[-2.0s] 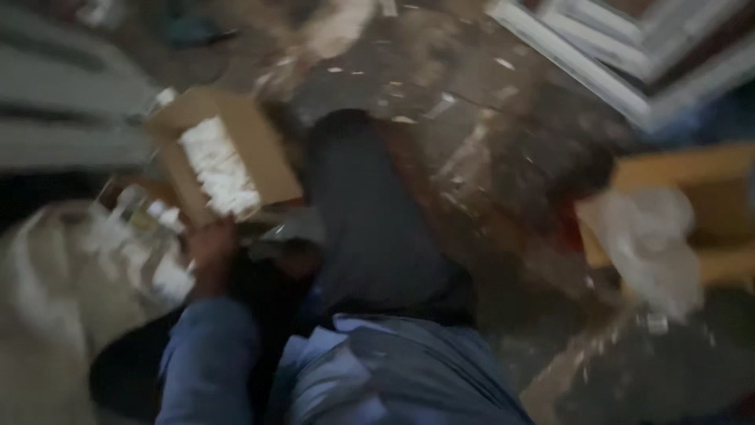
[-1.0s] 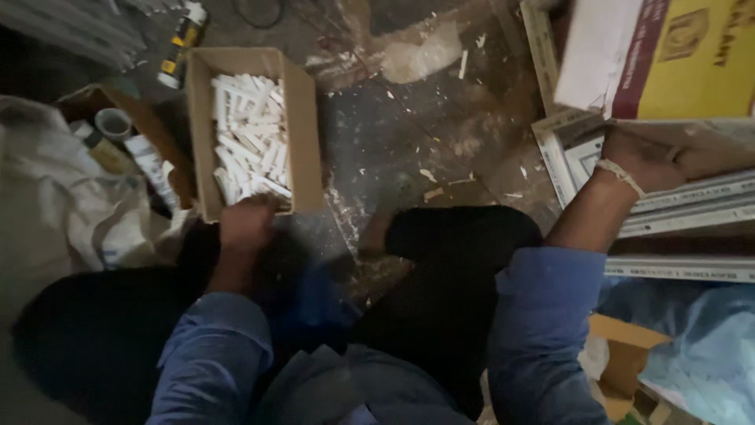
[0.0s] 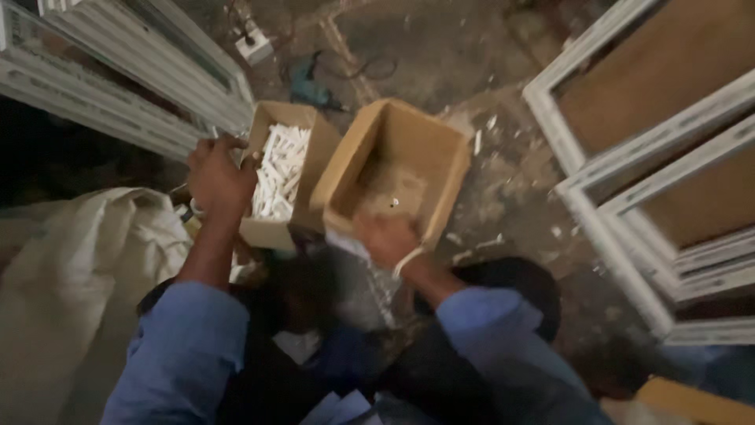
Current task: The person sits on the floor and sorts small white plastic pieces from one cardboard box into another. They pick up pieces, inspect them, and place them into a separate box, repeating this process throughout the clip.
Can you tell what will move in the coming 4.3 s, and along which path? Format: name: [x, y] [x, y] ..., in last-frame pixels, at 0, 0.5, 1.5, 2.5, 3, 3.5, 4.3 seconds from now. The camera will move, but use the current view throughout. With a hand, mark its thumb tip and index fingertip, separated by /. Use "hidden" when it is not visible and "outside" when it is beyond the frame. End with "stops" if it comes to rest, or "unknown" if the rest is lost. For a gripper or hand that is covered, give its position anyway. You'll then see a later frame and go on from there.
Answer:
cardboard box full of white plastic pieces: [283, 175] [271, 167] [297, 210] [292, 214] stops
mostly empty cardboard sealant box: [395, 177] [379, 213] [403, 209] [383, 195] stops
white plastic piece: hidden hidden hidden hidden [293, 181] [332, 211] [346, 216]
white plastic piece: hidden hidden hidden hidden hidden [291, 176] [303, 197]
left hand: [255, 160]/[242, 146] [298, 222]/[291, 215] [327, 276]/[328, 265] [326, 224]/[319, 203] [298, 195]/[293, 190] [305, 175]/[315, 184] [324, 196]/[331, 197]
right hand: [371, 238]/[364, 223] [376, 269]/[371, 258] [419, 247]/[420, 236] [311, 213]/[314, 155] [320, 210]/[323, 167] [352, 226]/[354, 211] [364, 238]/[363, 221]

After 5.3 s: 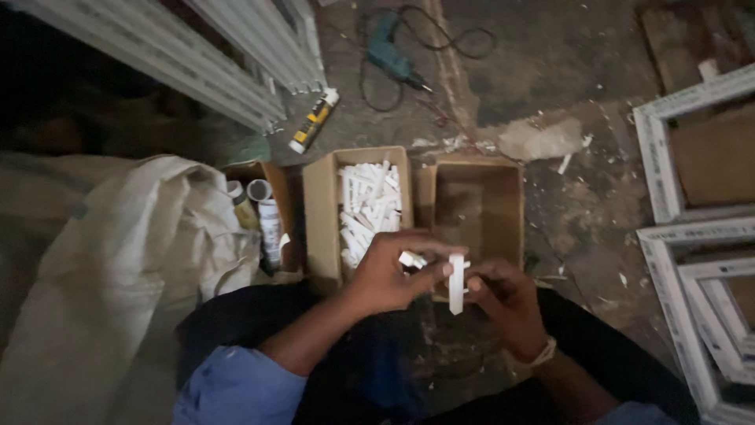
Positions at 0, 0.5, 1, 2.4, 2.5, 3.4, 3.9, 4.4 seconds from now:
white plastic piece: [455, 283] [462, 302] [451, 282] [464, 224] stops
white plastic piece: [412, 260] [423, 291] [406, 264] [465, 269] [456, 274] [459, 264] [479, 205] [479, 205]
white plastic piece: hidden hidden [506, 219] [468, 195] stops
left hand: [448, 267]/[460, 249] [461, 288]/[473, 270] [443, 266]/[455, 250] [452, 286]/[460, 257] [454, 274]/[465, 259] [448, 249]/[449, 238] [362, 143]/[365, 137] [272, 102]/[269, 102]
right hand: [469, 284]/[469, 276] [474, 286]/[476, 285] [563, 232]/[572, 211] [460, 283]/[469, 279] [468, 289]/[465, 277] [474, 278]/[477, 263] [502, 229]/[511, 220] [388, 244]/[387, 231]

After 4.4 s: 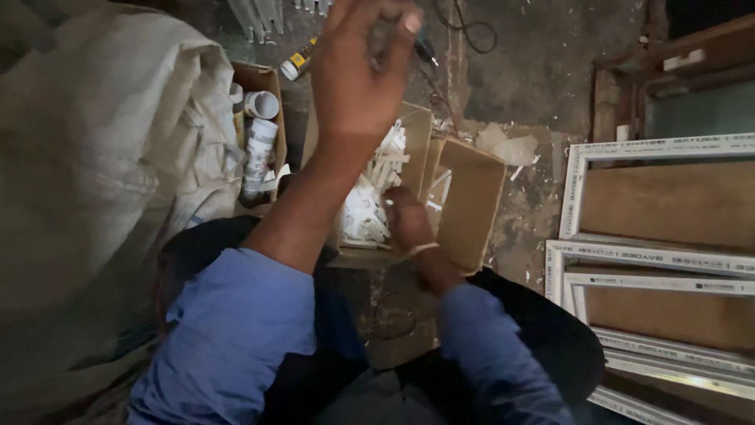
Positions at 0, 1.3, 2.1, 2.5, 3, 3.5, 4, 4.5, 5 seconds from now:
white plastic piece: hidden [446, 196] [478, 225] [470, 235] stops
white plastic piece: hidden [480, 221] [482, 245] [518, 208] hidden hidden hidden hidden hidden
white plastic piece: hidden hidden hidden hidden hidden [462, 244] [470, 247] [468, 196] [492, 216]
left hand: [410, 18]/[402, 16] [451, 176]/[446, 170] [487, 215]/[484, 204] [376, 218]/[380, 212] [362, 212]/[363, 207] [457, 247]/[495, 213] [450, 251]/[495, 219] [456, 194]/[465, 168] [410, 202]/[421, 192]
right hand: [380, 204]/[381, 191] [494, 238]/[514, 229] [483, 250]/[487, 229] [544, 230]/[556, 207] [499, 237]/[512, 206] [465, 258]/[462, 243] [491, 278]/[486, 266] [537, 234]/[551, 209] [543, 227]/[571, 209]

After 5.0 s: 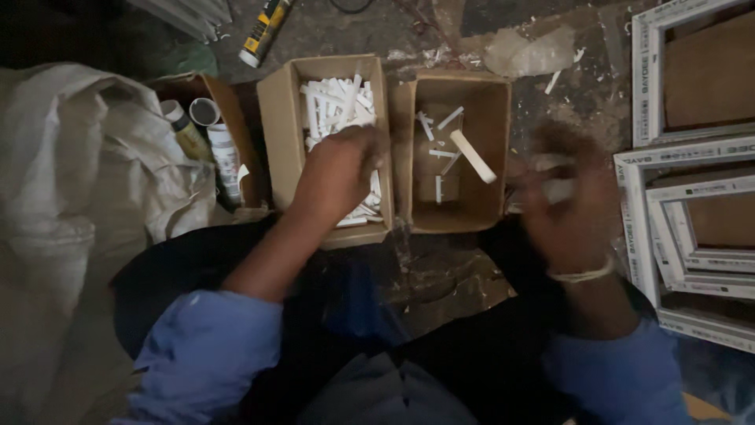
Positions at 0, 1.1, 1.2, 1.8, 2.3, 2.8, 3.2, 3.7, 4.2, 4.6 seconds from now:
white plastic piece: hidden [428, 199] [435, 200] [446, 213] [442, 198] [451, 209] [448, 210] [452, 228] [446, 229] [450, 243]
left hand: [370, 166]/[379, 152] [437, 204]/[439, 191] [436, 204]/[443, 189] [441, 200]/[444, 187] [439, 204]/[449, 187] [447, 214]/[448, 210] [450, 207]/[453, 207] [444, 299]/[456, 166] [446, 292]/[468, 168] [447, 299]/[470, 189]
right hand: [514, 161]/[547, 128] [442, 210]/[443, 192] [451, 201]/[456, 185] [460, 207]/[463, 207] [437, 226]/[442, 206] [440, 239]/[439, 231] [444, 227]/[443, 232] [466, 220]/[457, 233] [456, 263]/[435, 236] [451, 282]/[449, 282]

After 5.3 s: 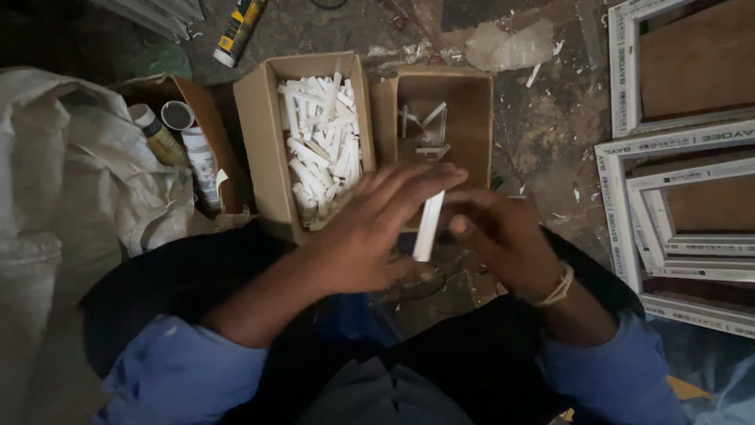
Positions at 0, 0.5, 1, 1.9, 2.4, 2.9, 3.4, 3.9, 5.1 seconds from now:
white plastic piece: [428, 226] [413, 193] stops
white plastic piece: hidden hidden [364, 172] [431, 189] [424, 223] [425, 234] [461, 203] [436, 190] [416, 185]
white plastic piece: hidden hidden hidden hidden [376, 225] [377, 231] [344, 160] hidden hidden
left hand: [427, 274]/[452, 175] [345, 193]/[346, 194] [346, 183]/[346, 170] [408, 215]/[414, 189] [411, 226]/[423, 209] [397, 235]/[421, 225] [322, 144]/[325, 134] [389, 192]/[389, 172] [408, 185]/[428, 154]
right hand: [454, 224]/[442, 199] [472, 171]/[520, 110] [451, 188]/[465, 170] [448, 198]/[445, 203] [415, 238]/[427, 224] [425, 247]/[424, 231] [483, 205]/[492, 207] [433, 213]/[444, 198] [410, 221]/[408, 190]

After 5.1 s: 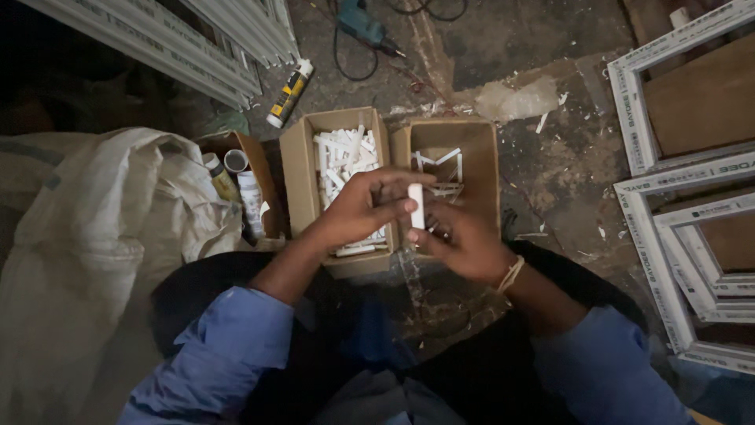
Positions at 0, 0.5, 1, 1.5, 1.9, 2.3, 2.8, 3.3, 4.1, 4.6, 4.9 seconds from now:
white plastic piece: [416, 207] [412, 220] [479, 231] [439, 250] [477, 242] [500, 186] [451, 236] [437, 250] [436, 210] hidden hidden
white plastic piece: hidden hidden [415, 225] [418, 229] [393, 218] [444, 219] hidden hidden hidden hidden hidden
left hand: [409, 205]/[425, 180] [358, 218]/[361, 213] [412, 236]/[411, 220] [409, 238]/[410, 224] [401, 221]/[400, 210] [447, 222]/[442, 191] [443, 226]/[447, 202] [434, 221]/[445, 214] [410, 204]/[419, 185] [363, 213]/[366, 178] [359, 197]/[361, 188]
right hand: [412, 236]/[411, 213] [421, 231]/[415, 210] [437, 234]/[457, 226] [435, 242]/[436, 226] [461, 238]/[463, 219] [495, 191]/[490, 191] [457, 222]/[455, 228] [445, 242]/[450, 242] [442, 228]/[448, 212] [454, 222]/[471, 195] [442, 225]/[466, 199]

